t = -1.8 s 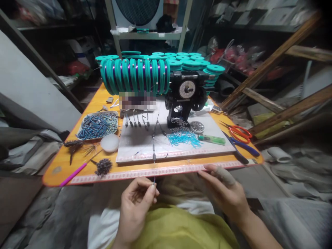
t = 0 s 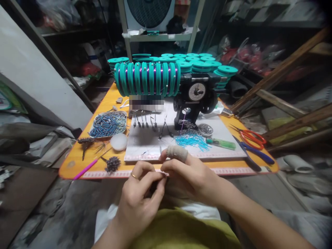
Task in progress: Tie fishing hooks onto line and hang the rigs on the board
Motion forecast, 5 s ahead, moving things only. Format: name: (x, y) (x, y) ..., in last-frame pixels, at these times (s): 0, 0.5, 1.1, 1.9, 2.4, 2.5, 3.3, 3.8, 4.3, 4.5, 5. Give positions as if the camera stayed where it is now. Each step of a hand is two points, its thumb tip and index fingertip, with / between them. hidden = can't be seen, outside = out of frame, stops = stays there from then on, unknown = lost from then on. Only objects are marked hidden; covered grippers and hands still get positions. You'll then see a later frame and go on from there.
fishing line rig with sinker and swivel: (163, 169) (170, 162) (167, 159) (160, 164) (164, 165) (171, 163) (168, 165) (177, 154) (187, 161) (177, 166) (182, 156)
left hand: (161, 179)/(165, 180) (172, 181)/(168, 189) (166, 184)/(168, 185) (175, 184)/(170, 192) (184, 188)/(183, 187) (188, 190)/(184, 191) (174, 190)/(180, 197) (176, 189)/(180, 194) (184, 188)/(175, 193) (184, 188)/(176, 196) (180, 191)/(186, 196)
right hand: (170, 177)/(163, 170) (183, 173)/(177, 165) (179, 192)/(171, 188) (185, 184)/(179, 178) (196, 203)/(187, 194) (198, 204)/(191, 197) (185, 192)/(180, 185) (183, 175)/(176, 168) (183, 198)/(181, 191) (184, 198)/(182, 189) (186, 172)/(178, 170)

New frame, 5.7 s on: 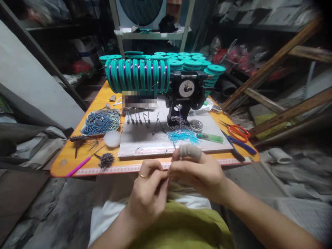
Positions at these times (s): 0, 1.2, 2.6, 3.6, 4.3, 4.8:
fishing line rig with sinker and swivel: (174, 149) (171, 147) (171, 152) (172, 149) (166, 152) (172, 152)
left hand: (165, 176)/(169, 179) (169, 180)/(170, 187) (166, 180)/(170, 182) (165, 181)/(171, 184) (169, 179)/(165, 187) (171, 181)/(168, 188)
right hand: (175, 171)/(170, 169) (175, 171)/(168, 165) (174, 172)/(167, 171) (172, 169)/(166, 169) (170, 184)/(169, 184) (186, 193)/(178, 186)

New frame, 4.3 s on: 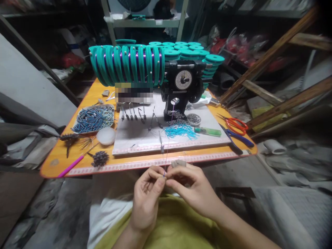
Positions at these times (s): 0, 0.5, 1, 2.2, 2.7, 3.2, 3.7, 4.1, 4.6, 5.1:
fishing line rig with sinker and swivel: (162, 149) (168, 149) (164, 142) (160, 153) (160, 151) (166, 145) (163, 148) (161, 149) (164, 151) (169, 151)
left hand: (166, 176)/(161, 185) (168, 178)/(165, 185) (160, 180)/(166, 179) (159, 159)/(158, 162) (163, 167)/(162, 165) (160, 167)/(161, 166) (159, 167)/(157, 165) (141, 177)/(145, 170) (153, 181)/(161, 175) (158, 183)/(160, 177)
right hand: (167, 181)/(166, 180) (183, 189)/(175, 183) unknown

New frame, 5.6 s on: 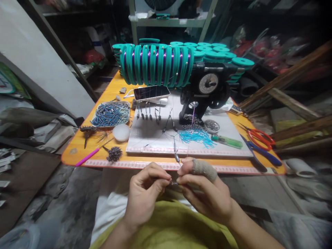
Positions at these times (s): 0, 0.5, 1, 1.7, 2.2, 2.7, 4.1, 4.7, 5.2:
fishing line rig with sinker and swivel: (177, 158) (172, 161) (178, 162) (181, 163) (183, 164) stops
left hand: (170, 179)/(168, 180) (160, 187)/(158, 187) (153, 188)/(160, 189) (175, 217)/(187, 212) (168, 206)/(179, 202) (152, 199)/(163, 191) (162, 220)/(175, 206) (166, 205)/(171, 201) (175, 207)/(170, 209)
right hand: (182, 187)/(180, 181) (171, 198)/(166, 192) (174, 198)/(170, 191) (180, 206)/(177, 193) (181, 204)/(175, 194) (180, 203)/(171, 194) (183, 204)/(175, 195) (182, 205)/(176, 195) (182, 206)/(175, 199)

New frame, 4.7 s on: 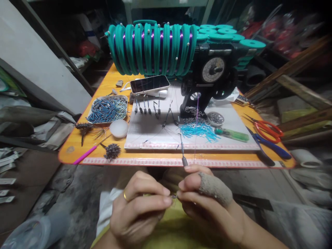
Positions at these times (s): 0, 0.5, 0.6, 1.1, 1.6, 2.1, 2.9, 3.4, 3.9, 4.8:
fishing line rig with sinker and swivel: (185, 162) (185, 163) (184, 163) (184, 163) (180, 163) (160, 161) (164, 157) (166, 156) (166, 156) (141, 162)
pink-handled needle tool: (87, 154) (87, 154) (87, 154) (87, 154) (87, 154) (87, 154) (156, 183) (162, 182) (162, 183) hidden
left hand: (167, 205)/(171, 203) (176, 209)/(171, 212) (176, 209)/(171, 214) (185, 209)/(174, 204) (167, 194)/(159, 187) (134, 176)/(130, 173) (148, 188)/(153, 181) (159, 188)/(162, 185) (159, 189)/(160, 188) (136, 225)/(143, 227)
right hand: (184, 204)/(177, 195) (184, 205)/(176, 198) (184, 206)/(176, 199) (181, 202)/(176, 194) (182, 203)/(178, 198) (163, 200)/(153, 199) (168, 183)/(167, 176) (173, 180)/(173, 174) (173, 182)/(172, 175) (153, 172)/(150, 163)

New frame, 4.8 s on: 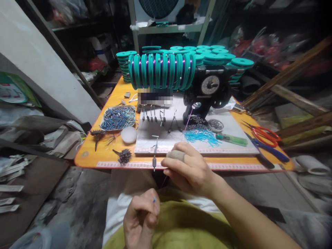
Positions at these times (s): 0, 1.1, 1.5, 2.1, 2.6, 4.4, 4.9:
fishing line rig with sinker and swivel: (154, 163) (163, 159) (156, 156) (165, 159) (165, 160) (165, 155) (164, 156)
pink-handled needle tool: hidden hidden (153, 213) (155, 220) (154, 223) (161, 224) (158, 201)
blue and black handled pliers: (264, 152) (264, 152) (264, 152) (264, 152) (264, 152) (264, 152) (271, 150)
left hand: (153, 216)/(159, 218) (152, 186)/(149, 187) (155, 183)/(151, 189) (157, 188)/(154, 195) (157, 187)/(153, 196) (163, 181)/(155, 192) unknown
right hand: (165, 171)/(162, 163) (160, 186)/(157, 182) (163, 189)/(159, 183) (166, 190)/(161, 188) (167, 192)/(163, 189) unknown

